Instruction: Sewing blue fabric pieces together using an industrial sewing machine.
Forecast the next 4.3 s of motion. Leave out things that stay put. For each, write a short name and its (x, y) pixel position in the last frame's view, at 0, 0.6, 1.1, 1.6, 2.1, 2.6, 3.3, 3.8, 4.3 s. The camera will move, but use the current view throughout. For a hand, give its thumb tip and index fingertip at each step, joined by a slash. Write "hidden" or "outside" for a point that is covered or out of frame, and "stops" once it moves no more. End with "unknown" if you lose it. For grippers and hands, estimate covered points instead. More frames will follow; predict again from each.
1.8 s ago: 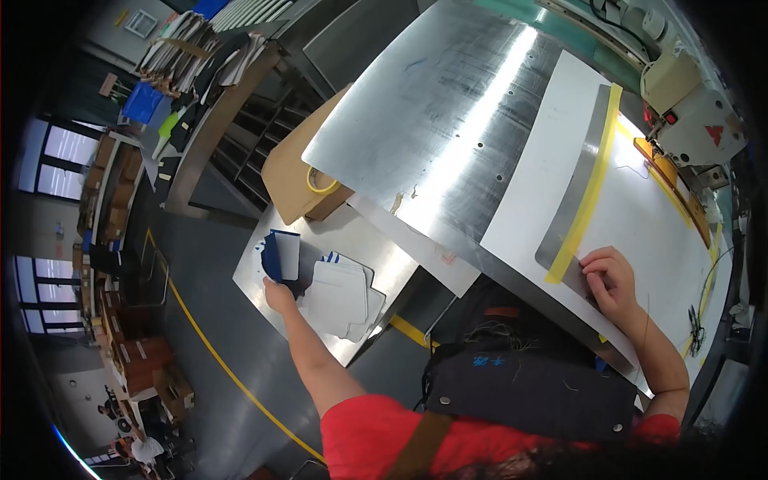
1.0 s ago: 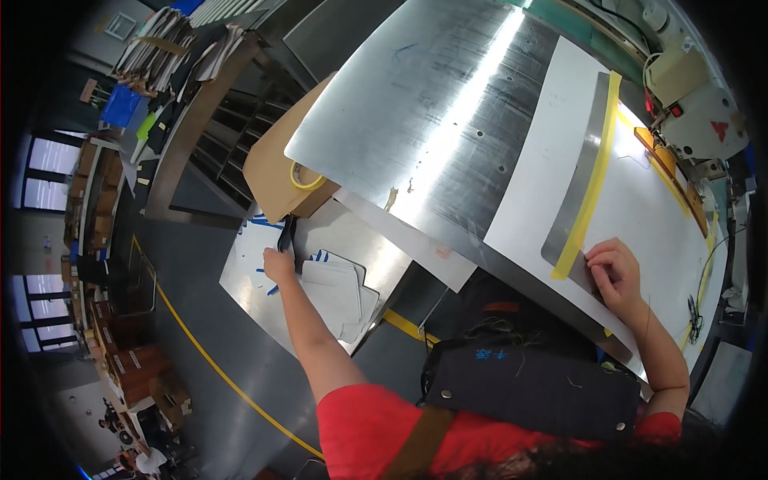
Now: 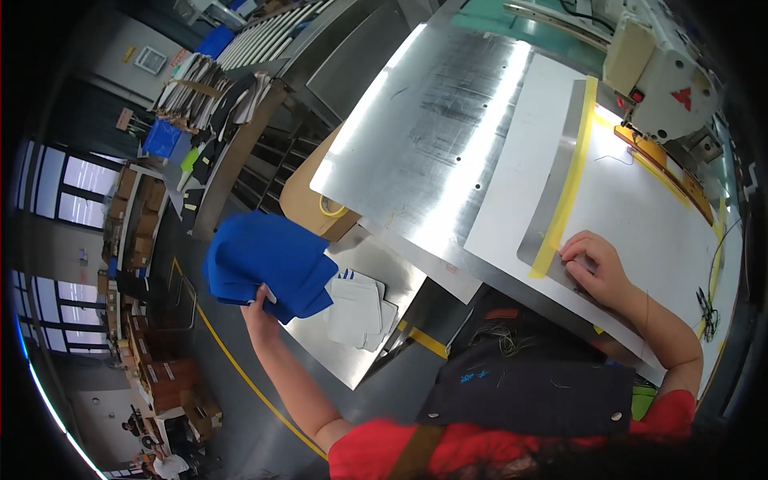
stack of large blue fabric pieces: (269, 264) (615, 274) (620, 280) (633, 280) (667, 261) stops
stack of small blue fabric pieces: hidden hidden hidden hidden (634, 285) (618, 308) (624, 315) (600, 316) (595, 322)
left hand: (262, 284)/(249, 270) (572, 265)/(563, 237) (550, 258)/(544, 230) (630, 242)/(633, 225) (606, 249)/(626, 256) (595, 280)/(608, 283) (585, 286)/(593, 289) (573, 294)/(587, 300) (567, 305)/(580, 313)
right hand: (574, 263)/(573, 257) (647, 274)/(638, 258) (642, 286)/(650, 271) (661, 263)/(660, 249) (650, 317)/(652, 309) (632, 373)/(635, 353) (667, 321)/(651, 302) (655, 290)/(642, 279) (653, 298)/(652, 277)

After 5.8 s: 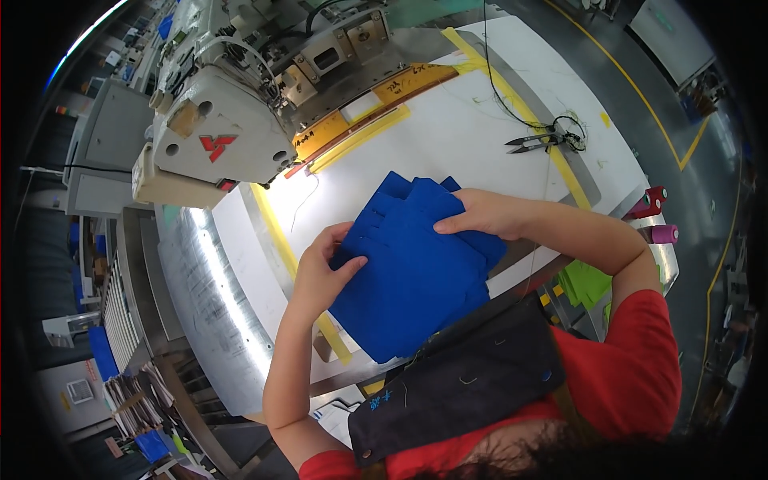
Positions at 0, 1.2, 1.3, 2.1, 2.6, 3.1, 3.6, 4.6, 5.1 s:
stack of large blue fabric pieces: (408, 258) (407, 257) (408, 258) (407, 246) (414, 263) (420, 268) (424, 264) (414, 260) (433, 283)
stack of small blue fabric pieces: (410, 278) (450, 351) (453, 353) (379, 348) (261, 322) (253, 320) stops
small blue fabric piece: hidden hidden hidden hidden hidden (382, 253) (338, 241) (273, 332) (286, 321)
left hand: (368, 260)/(356, 223) (396, 355)/(405, 346) (405, 368)/(417, 360) (317, 375)/(308, 363) (236, 326)/(220, 301) (355, 284)/(338, 245) (280, 255)/(275, 254) (236, 334)/(236, 330) (243, 321)/(239, 318)
right hand: (433, 229)/(416, 222) (442, 226)/(433, 220) (448, 228)/(436, 221) (490, 331)/(439, 309) (405, 212)/(376, 177) (407, 231)/(395, 210) (396, 175)/(388, 161) (439, 227)/(418, 199) (439, 256)/(417, 226)

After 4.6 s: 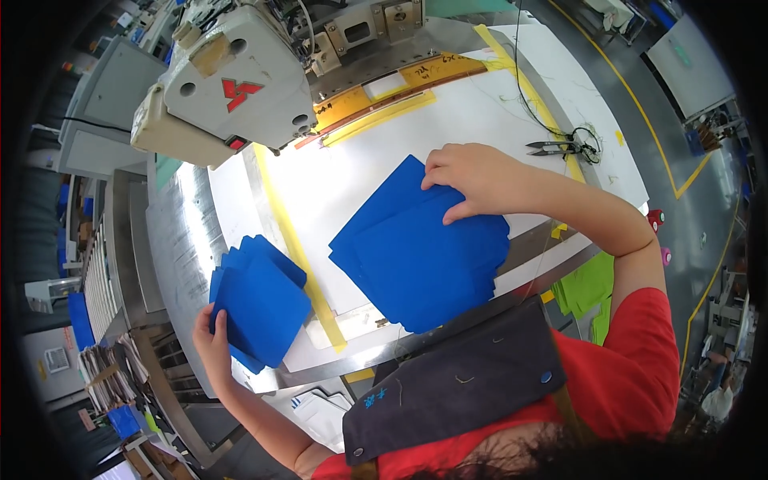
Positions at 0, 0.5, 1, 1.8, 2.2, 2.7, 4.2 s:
stack of large blue fabric pieces: (420, 250) (433, 277) (431, 258) stops
small blue fabric piece: (262, 312) (274, 302) (302, 219) (297, 217) (278, 203) (366, 126) (385, 90)
left hand: (221, 311)/(221, 306) (230, 297)/(226, 293) (264, 219)/(267, 213) (264, 204)/(266, 201) (246, 193)/(246, 190) (371, 196)/(366, 166) (380, 186)/(365, 140)
right hand: (452, 218)/(433, 187) (449, 247)/(429, 215) (366, 207)/(330, 215) (365, 208)/(349, 199) (323, 192)/(322, 187) (410, 140)/(397, 114) (409, 167)/(406, 118)

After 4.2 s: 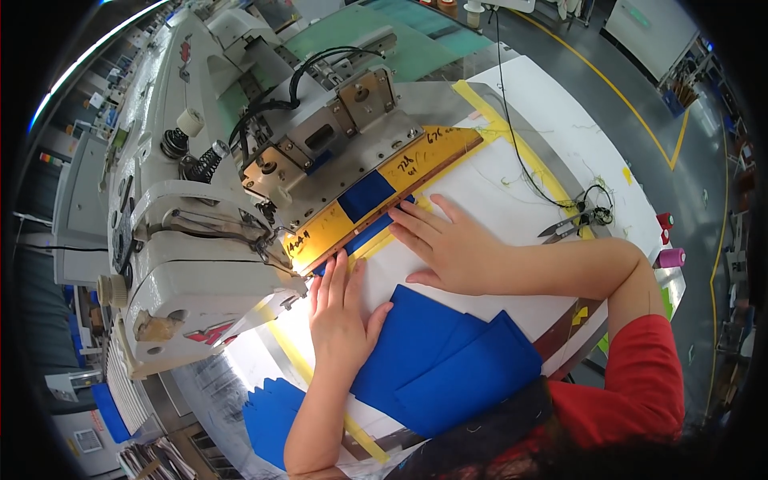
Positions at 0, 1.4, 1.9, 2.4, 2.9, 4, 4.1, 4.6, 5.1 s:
large blue fabric piece: hidden (418, 347) (411, 322) (407, 294) (419, 302) (419, 302) (419, 302) (405, 288) (405, 286)
left hand: (386, 305)/(358, 261) (393, 360)/(365, 333) (377, 324)/(360, 318) (381, 307)/(360, 277) (386, 305)/(352, 267) (389, 306)/(354, 268) (389, 306)/(354, 271) (380, 304)/(345, 273) (378, 307)/(348, 276)
right hand: (412, 279)/(397, 225) (406, 321)/(385, 300) (408, 282)/(398, 262) (364, 253)/(371, 237) (412, 263)/(404, 246) (419, 260)/(416, 245) (415, 259)/(414, 246) (359, 246)/(375, 234) (354, 248)/(371, 237)

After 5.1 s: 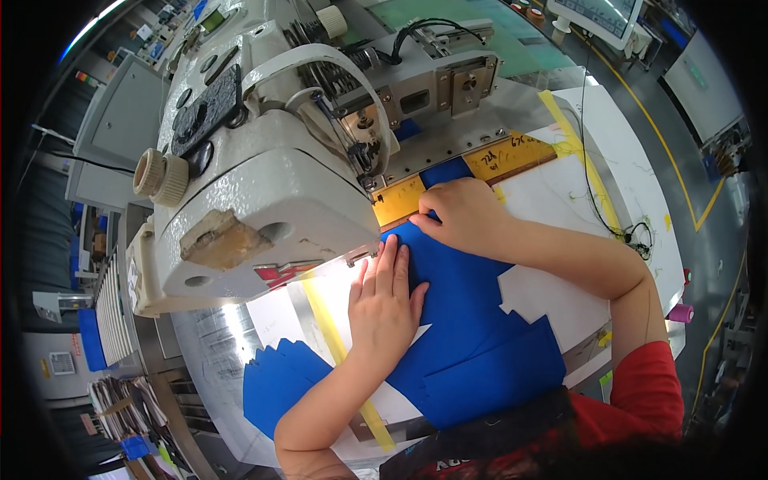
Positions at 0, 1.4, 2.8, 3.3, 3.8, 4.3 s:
large blue fabric piece: (456, 271) (455, 265) (445, 262) (443, 260) stops
right hand: (414, 221)/(433, 215) (445, 250)/(443, 220) (445, 270)/(431, 227) (449, 263)/(437, 220) (466, 261)/(458, 216) (467, 263)/(463, 215)

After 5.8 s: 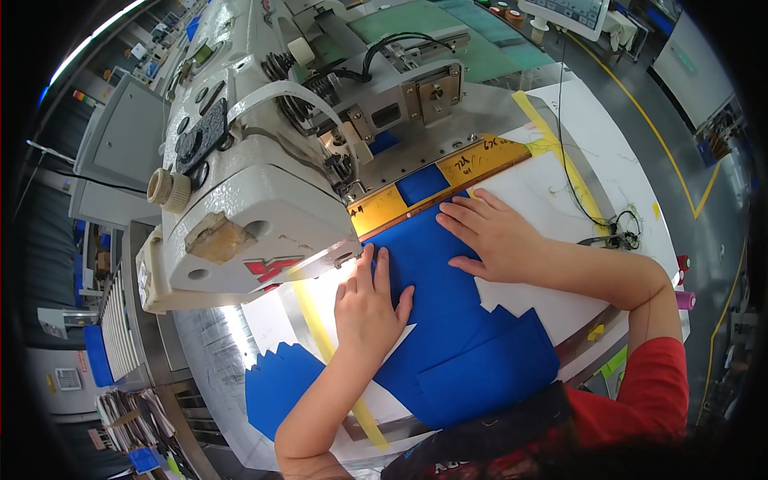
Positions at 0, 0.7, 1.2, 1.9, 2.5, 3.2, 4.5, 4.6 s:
large blue fabric piece: (427, 264) (418, 267) (416, 273) (421, 265) (421, 267) (421, 263) (407, 257) (416, 257)
left hand: (405, 290)/(381, 251) (397, 292)/(373, 258) (393, 293)/(366, 263) (444, 275)/(419, 234) (443, 274)/(420, 235) (441, 270)/(418, 234) (421, 373)/(408, 340) (434, 370)/(426, 336)
right hand: (452, 262)/(444, 215) (445, 269)/(434, 224) (451, 269)/(441, 225) (468, 265)/(457, 222) (468, 264)/(455, 223) (465, 259)/(453, 223) (442, 290)/(429, 278) (458, 285)/(442, 271)

